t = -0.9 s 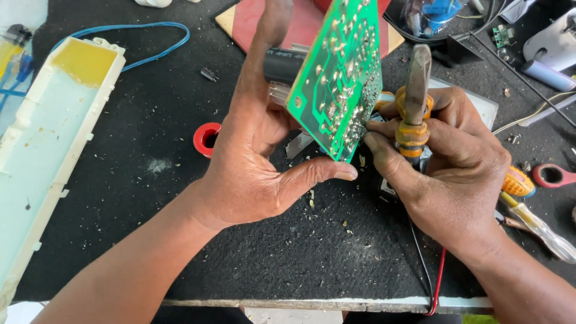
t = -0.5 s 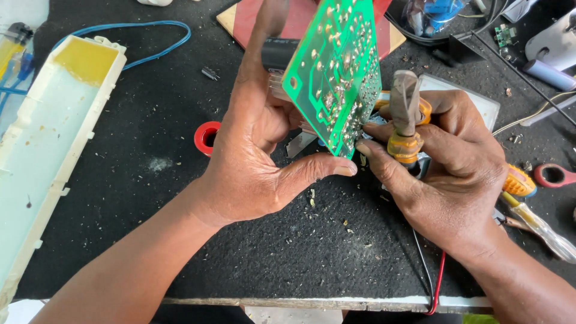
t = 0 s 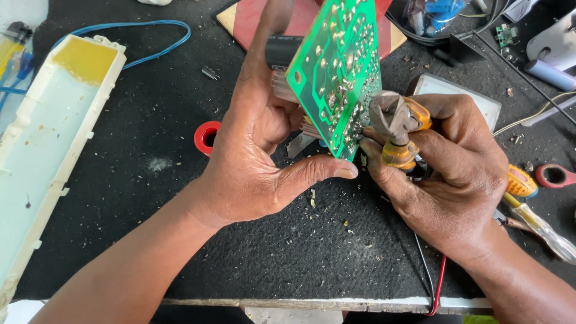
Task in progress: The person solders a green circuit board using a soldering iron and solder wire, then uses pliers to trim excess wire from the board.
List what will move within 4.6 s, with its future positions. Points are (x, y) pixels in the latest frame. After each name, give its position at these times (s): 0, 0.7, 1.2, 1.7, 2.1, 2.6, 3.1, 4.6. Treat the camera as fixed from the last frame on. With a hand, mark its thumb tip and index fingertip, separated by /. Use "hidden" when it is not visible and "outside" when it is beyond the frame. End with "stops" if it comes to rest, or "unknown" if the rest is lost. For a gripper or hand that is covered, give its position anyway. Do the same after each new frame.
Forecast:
green circuit board: (338, 72) (327, 72) (328, 72) (324, 72) (335, 73) (344, 76) (310, 63) (274, 43)
yellow-handled cutting pliers: (400, 131) (422, 127) (413, 136) (426, 128) (418, 117) (410, 123) (408, 117) (395, 113)
left hand: (353, 166)/(275, 8) (346, 160)/(268, 7) (345, 160)/(272, 10) (344, 159)/(262, 7) (350, 169)/(273, 9) (357, 167)/(283, 12) (334, 147)/outside (300, 112)/outside
right hand: (371, 149)/(379, 133) (375, 140)/(382, 123) (369, 151)/(376, 134) (376, 142)/(384, 138) (365, 152)/(375, 125) (363, 153)/(371, 133) (394, 140)/(376, 136) (421, 133)/(415, 132)

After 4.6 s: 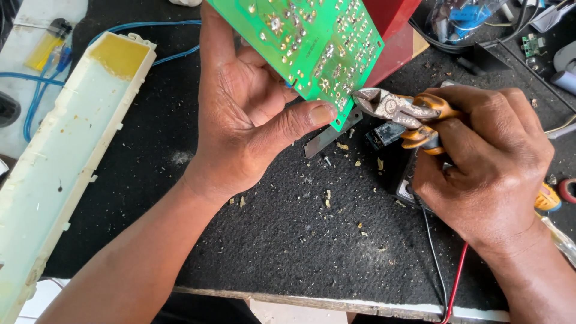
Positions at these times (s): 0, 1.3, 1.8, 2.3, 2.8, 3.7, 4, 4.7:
green circuit board: (306, 43) (307, 45) (328, 54) (325, 48) (312, 48) (313, 47) (313, 48) (305, 46)
left hand: (328, 110)/outside (339, 124)/outside (347, 128)/outside (346, 122)/outside (319, 101)/outside (343, 130)/outside (345, 129)/outside (339, 122)/outside
right hand: (443, 138)/(437, 137) (442, 134)/(442, 136) (439, 143)/(430, 147) (430, 148)/(399, 146) (434, 130)/(418, 131) (437, 146)/(442, 158) (434, 134)/(433, 147) (403, 121)/(430, 137)

